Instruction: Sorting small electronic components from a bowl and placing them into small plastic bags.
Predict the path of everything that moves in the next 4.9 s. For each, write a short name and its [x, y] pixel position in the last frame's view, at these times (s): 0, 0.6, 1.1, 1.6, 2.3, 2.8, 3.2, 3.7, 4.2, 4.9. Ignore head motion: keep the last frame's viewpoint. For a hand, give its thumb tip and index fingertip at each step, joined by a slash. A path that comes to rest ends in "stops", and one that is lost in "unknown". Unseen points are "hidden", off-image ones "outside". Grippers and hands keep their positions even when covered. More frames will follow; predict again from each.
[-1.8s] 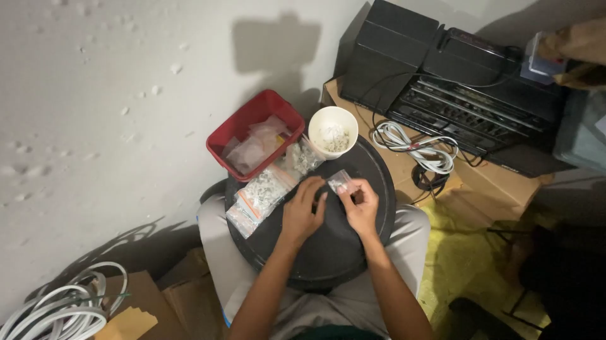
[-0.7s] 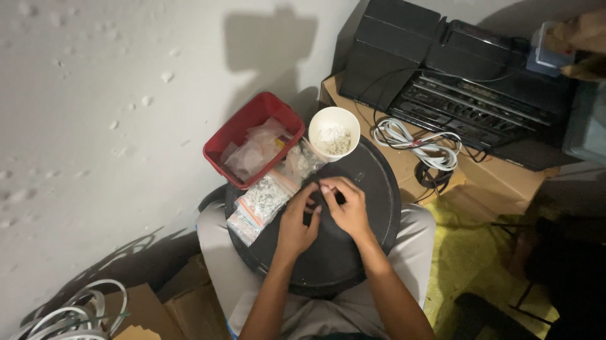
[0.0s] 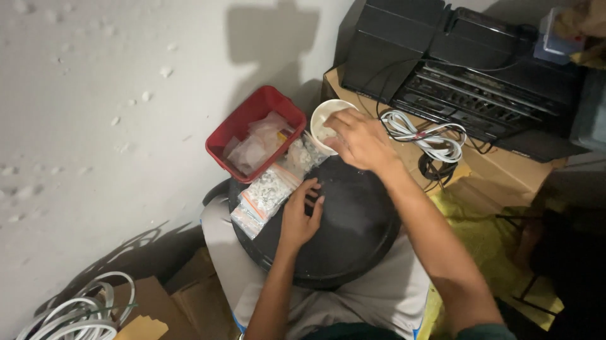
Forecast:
left hand: [321, 197]/[315, 179] [323, 198]/[318, 182] [325, 200]/[321, 184] [326, 200]/[324, 187] [326, 200]/[327, 192] [322, 198]/[325, 193] stops
right hand: [324, 137]/[327, 126] [314, 141]/[326, 139] [314, 143]/[331, 144] [314, 139]/[329, 146] [315, 139]/[330, 144] [346, 118]/[350, 142] [332, 168]/[342, 175] [352, 165]/[348, 165] [378, 179]/[374, 175] [370, 186]/[369, 185]

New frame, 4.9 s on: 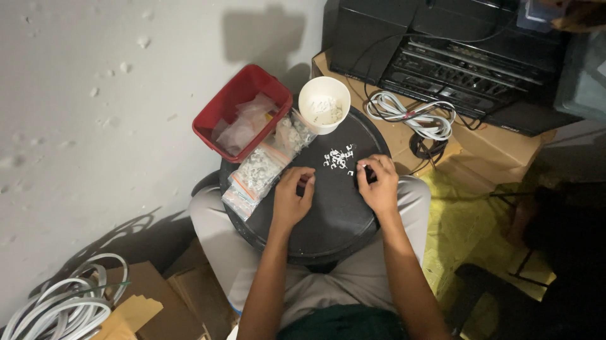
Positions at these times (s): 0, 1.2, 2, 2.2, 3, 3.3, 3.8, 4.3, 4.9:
right hand: [361, 165]/[360, 164] [356, 156]/[347, 145] [352, 179]/[346, 168] [331, 185]/[328, 182] [333, 183]/[331, 182] [326, 185]/[326, 181] [343, 177]/[340, 175] [356, 163]/[358, 158] [353, 176]/[353, 172]

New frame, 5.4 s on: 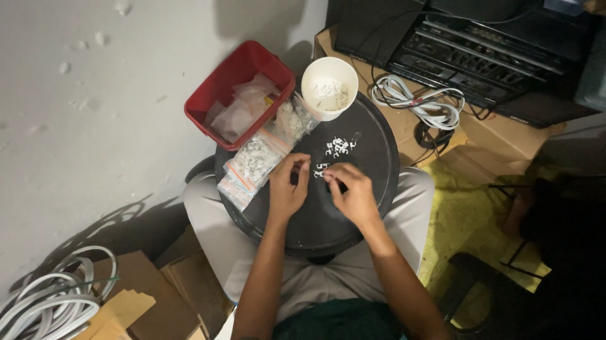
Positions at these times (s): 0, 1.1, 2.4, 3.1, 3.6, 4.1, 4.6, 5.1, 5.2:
bunch of small white clips: [339, 147] [339, 147] [326, 163] [323, 175] stops
right hand: [327, 177]/[323, 175] [363, 155]/[359, 146] [328, 172]/[327, 164] [349, 157]/[351, 151] [354, 156]/[353, 155] [351, 159]/[350, 154] [340, 176]/[336, 177] [341, 155]/[334, 148] [341, 155]/[335, 151]

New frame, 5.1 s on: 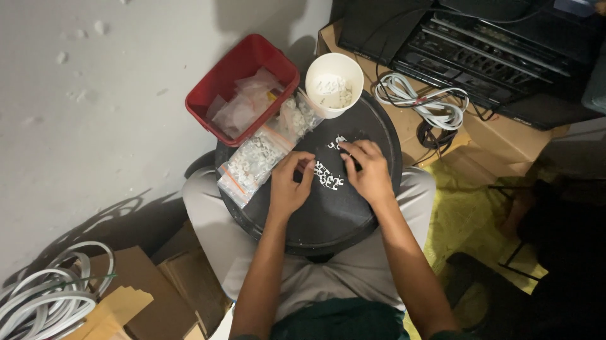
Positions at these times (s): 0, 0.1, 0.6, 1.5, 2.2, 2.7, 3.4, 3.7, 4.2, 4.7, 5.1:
bunch of small white clips: [328, 176] [328, 176] [328, 176] [331, 173] [336, 171] [337, 174] [335, 171] [346, 178] stops
small clear plastic zip bag: hidden hidden hidden hidden hidden hidden hidden hidden hidden [237, 85] [329, 148]
left hand: [313, 161]/[314, 157] [312, 161]/[314, 157] [313, 161]/[315, 157] [311, 160]/[314, 155] [312, 163]/[317, 155] [306, 170]/[319, 154] [310, 169]/[320, 158] [285, 164]/[285, 159] [240, 105]/[244, 105] [212, 95]/[228, 79] [323, 158]/[311, 122]
right hand: [345, 153]/[338, 146] [345, 154]/[339, 149] [342, 155]/[343, 142] [328, 176]/[328, 159] [329, 169]/[329, 165] [322, 184]/[328, 156] [325, 171]/[329, 164] [313, 142]/[313, 139] [266, 100]/[262, 100] [262, 75]/[254, 69] [351, 149]/[356, 157]

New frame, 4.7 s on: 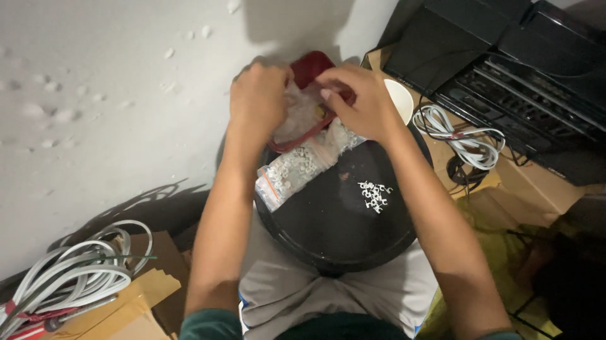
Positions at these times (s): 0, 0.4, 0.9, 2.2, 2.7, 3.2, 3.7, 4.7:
small clear plastic zip bag: [294, 94] [376, 170] [384, 199] [382, 202] [367, 185] [370, 187] [377, 195] [359, 178]
left hand: [268, 100]/[285, 88] [373, 179]/[369, 143] [389, 214]/[394, 187] [382, 208]/[384, 191] [368, 194]/[369, 175] [379, 198]/[376, 175] [379, 208]/[384, 187] [359, 186]/[363, 166]
right hand: [325, 90]/[318, 84] [396, 174]/[398, 183] [386, 200]/[399, 198] [381, 212]/[383, 203] [397, 195]/[399, 188] [387, 193]/[392, 191] [394, 199]/[395, 198] [389, 204]/[387, 198]

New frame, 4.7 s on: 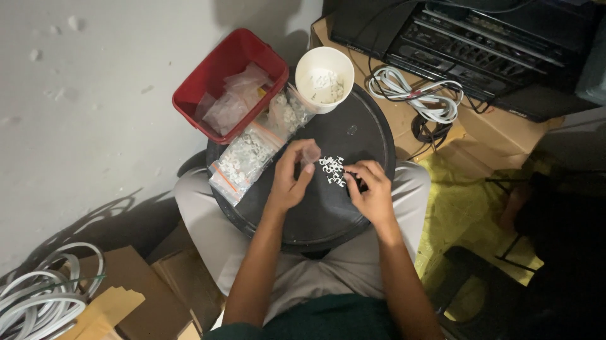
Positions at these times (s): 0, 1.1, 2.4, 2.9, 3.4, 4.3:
small clear plastic zip bag: [310, 153] [308, 151] [313, 153] [324, 161] [325, 162] [310, 154]
left hand: [310, 161]/[311, 140] [314, 158]/[309, 136] [322, 159]/[316, 139] [332, 171]/[329, 148] [332, 172]/[331, 150] [316, 157]/[313, 136]
right hand: [348, 173]/[345, 168] [338, 159]/[343, 156] [336, 162]/[337, 157] [351, 159]/[352, 159] [344, 162]/[342, 161] [331, 160]/[333, 161]

